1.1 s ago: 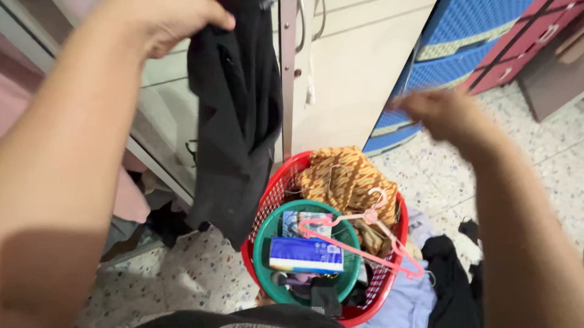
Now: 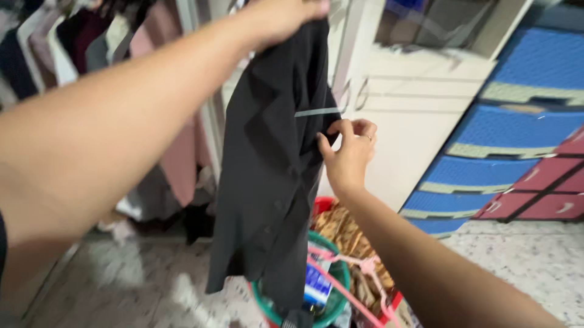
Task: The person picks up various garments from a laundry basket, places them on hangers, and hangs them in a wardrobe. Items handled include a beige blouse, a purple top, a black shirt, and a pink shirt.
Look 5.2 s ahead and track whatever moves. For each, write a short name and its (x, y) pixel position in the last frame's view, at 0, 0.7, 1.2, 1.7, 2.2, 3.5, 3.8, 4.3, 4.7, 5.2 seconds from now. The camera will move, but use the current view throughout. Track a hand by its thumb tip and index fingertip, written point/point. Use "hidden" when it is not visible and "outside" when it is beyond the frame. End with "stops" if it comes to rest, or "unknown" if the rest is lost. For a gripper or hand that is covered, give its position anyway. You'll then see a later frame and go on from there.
black button-up shirt: (269, 159) (214, 144) (158, 174) (116, 158) (160, 162) (160, 105) (174, 115) (174, 115) (174, 115) hidden
thin wire hanger: (315, 110) (250, 49) (109, 84) (36, 90) (112, 26) hidden hidden hidden hidden hidden
left hand: (326, 14)/(315, 11) (130, 50)/(139, 38) (57, 83)/(66, 77) outside (98, 48)/(105, 44) unknown
right hand: (323, 139)/(331, 135) (323, 41)/(274, 72) (204, 102)/(205, 97) (50, 42)/(48, 29) (134, 38)/(131, 34) (99, 70)/(128, 71) (158, 181)/(172, 179) (283, 281)/(285, 282) outside outside

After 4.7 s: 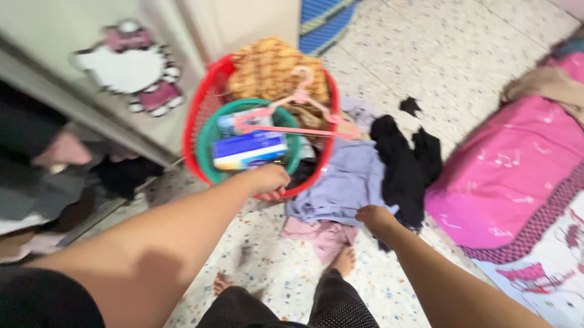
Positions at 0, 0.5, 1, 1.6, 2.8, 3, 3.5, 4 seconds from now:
light purple top: (342, 185) (342, 185) (317, 176) (332, 196) (424, 131) (453, 94) (333, 49) (316, 72)
left hand: (285, 184)/(289, 186) (362, 207)/(362, 206) (353, 206)/(362, 199) (346, 207)/(338, 201) outside outside outside outside
right hand: (359, 218)/(355, 215) (408, 214)/(406, 216) (378, 204)/(376, 204) (380, 195)/(383, 201) (498, 72)/(480, 68) (525, 10)/(506, 11) outside unknown

